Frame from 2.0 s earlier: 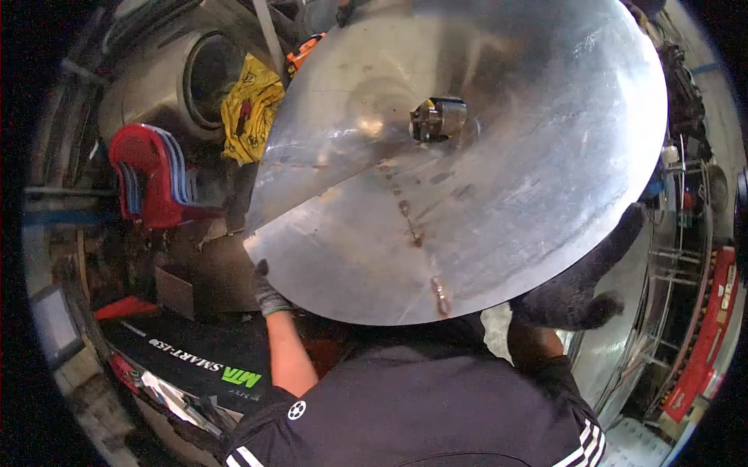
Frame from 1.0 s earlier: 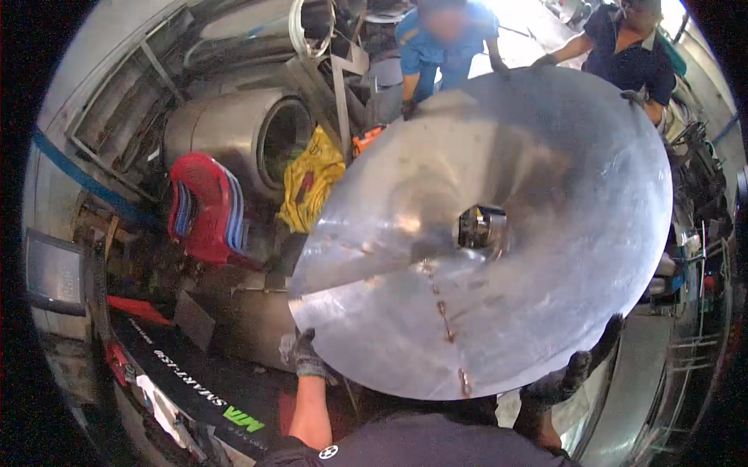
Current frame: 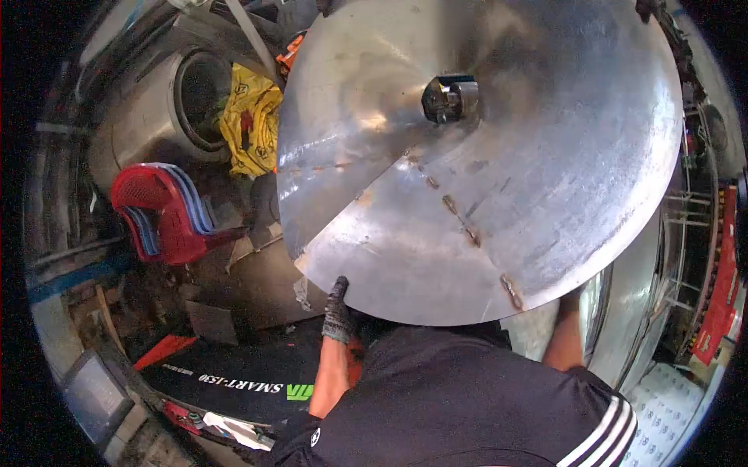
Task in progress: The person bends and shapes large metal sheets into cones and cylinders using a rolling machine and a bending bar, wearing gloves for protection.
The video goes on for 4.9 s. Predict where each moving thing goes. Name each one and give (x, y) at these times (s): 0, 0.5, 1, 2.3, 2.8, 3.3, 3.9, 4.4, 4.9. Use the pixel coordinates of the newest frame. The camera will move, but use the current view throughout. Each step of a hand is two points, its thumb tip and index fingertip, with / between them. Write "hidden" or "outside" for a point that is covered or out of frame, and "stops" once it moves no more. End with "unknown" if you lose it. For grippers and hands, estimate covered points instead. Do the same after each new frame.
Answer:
large welded sheet-metal cone: (473, 152) (462, 168) (472, 198) (517, 195) (542, 213) (572, 227) (588, 227) (605, 232) (595, 204)
left hand: (338, 283)/(354, 276) (355, 290)/(349, 280) (402, 315)/(398, 312) (462, 282)/(460, 275) (479, 293)/(482, 278) (500, 275)/(510, 260) (548, 258)/(549, 239) (577, 231)/(579, 223) (571, 221)/(574, 213)
right hand: (621, 269)/(597, 232) (600, 257)/(594, 236) (606, 258)/(604, 248) (522, 298)/(533, 280) (549, 307)/(551, 302) (576, 296)/(574, 306) (574, 284)/(574, 273) (608, 272)/(618, 259) (608, 253)/(616, 245)

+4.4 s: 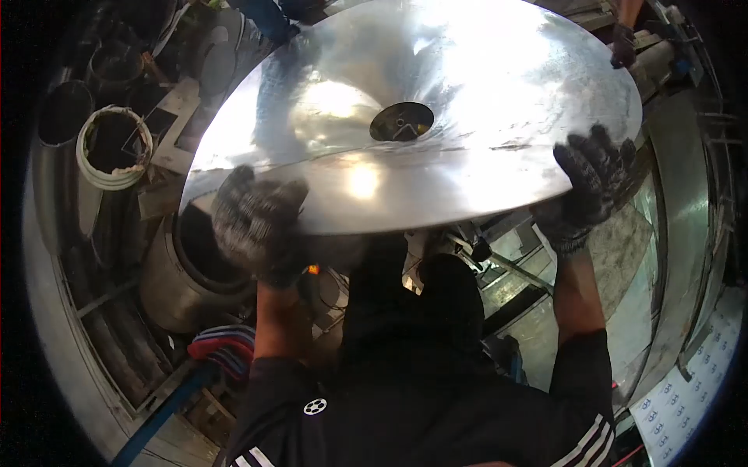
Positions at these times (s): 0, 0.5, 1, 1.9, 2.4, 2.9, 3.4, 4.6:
large welded sheet-metal cone: (415, 119) (396, 77) (437, 107) (422, 98) (394, 117) (378, 108) (342, 70) outside
left hand: (302, 196)/(294, 178) (303, 181)/(303, 160) (310, 221)/(318, 191) (232, 223)/(220, 216) (251, 234)/(245, 210) (247, 222)/(241, 206) (210, 181)/(201, 168) unknown
right hand: (551, 199)/(574, 139) (552, 139)/(571, 105) (613, 153)/(621, 130) (519, 163)/(524, 144) (558, 204)/(556, 178) (401, 180)/(398, 181) (391, 138)/(390, 138) (358, 114)/(374, 110)

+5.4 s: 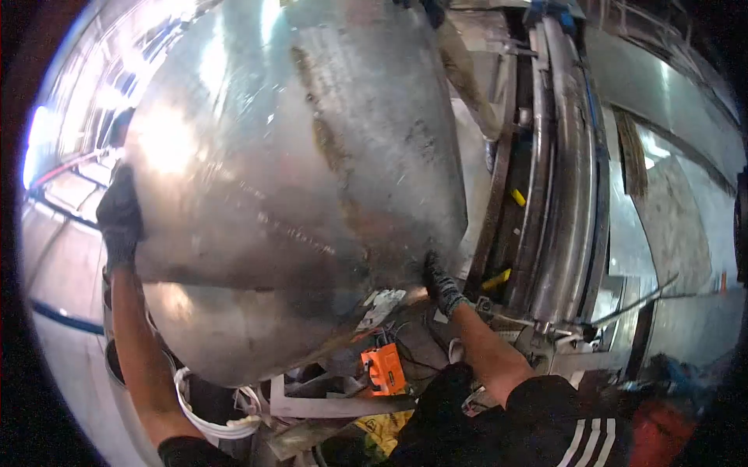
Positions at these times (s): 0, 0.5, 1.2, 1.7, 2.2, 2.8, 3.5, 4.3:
large welded sheet-metal cone: (292, 187) (265, 225) (283, 248) (265, 265) (249, 253) (264, 256) (281, 251) (280, 231)
left hand: (130, 186)/(128, 166) (135, 189)/(134, 189) (228, 314)/(193, 317) (227, 339)/(227, 341) (214, 303)/(193, 315) (201, 292)/(189, 285) (242, 317)/(255, 311) (240, 304)/(246, 300)
right hand: (429, 272)/(428, 254) (408, 257)/(412, 255) (388, 243)/(389, 237) (356, 227)/(360, 198) (340, 230)/(341, 205) (501, 351)/(508, 342) (533, 370)/(535, 374) (540, 393)/(537, 395)

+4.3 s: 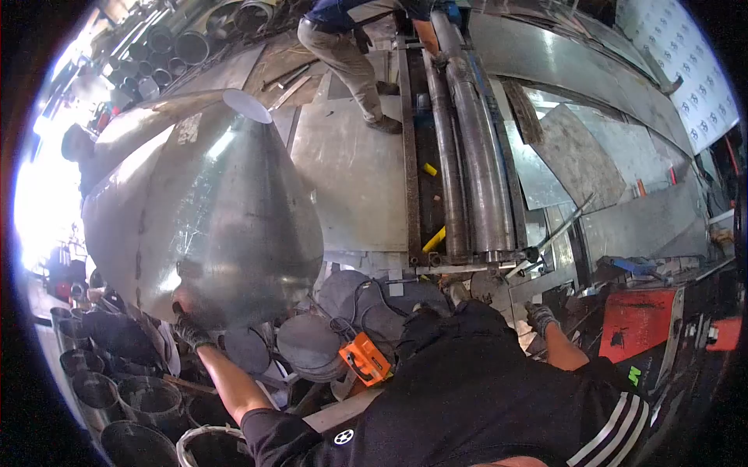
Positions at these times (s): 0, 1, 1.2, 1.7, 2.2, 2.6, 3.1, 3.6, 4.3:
large welded sheet-metal cone: (205, 208) (207, 227) (211, 213) stops
short steel tube sleeve: (491, 225) (491, 225) (491, 225) (491, 225) (491, 225) (491, 225) (490, 235) (492, 245) (487, 240)
left hand: (174, 302)/(180, 301) (244, 349)/(248, 346) (318, 360)/(316, 365) (422, 343)/(420, 347) (480, 362)/(477, 355) (487, 301)/(482, 298) (482, 263)/(476, 262) (477, 278)/(474, 275) (475, 276)/(472, 274)
right hand: (526, 304)/(524, 310) (530, 302)/(530, 306) (534, 308)/(534, 309) (568, 325)/(566, 318) (569, 323)/(568, 318) (535, 293)/(532, 291) (495, 264)/(496, 260) (502, 277)/(505, 272) (497, 274)/(503, 266)

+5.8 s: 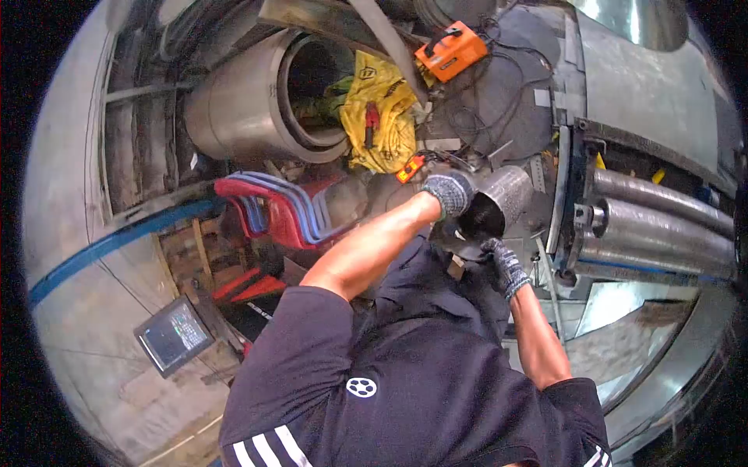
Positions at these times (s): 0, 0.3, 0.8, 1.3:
short steel tube sleeve: (494, 203) (460, 188) (358, 125) (317, 95)
left hand: (461, 199)/(457, 195) (425, 200)/(423, 199) (337, 146)/(335, 150) (286, 117)/(282, 111)
right hand: (485, 243)/(481, 247) (465, 225)/(462, 235) (378, 168)/(378, 155) (333, 109)/(341, 107)

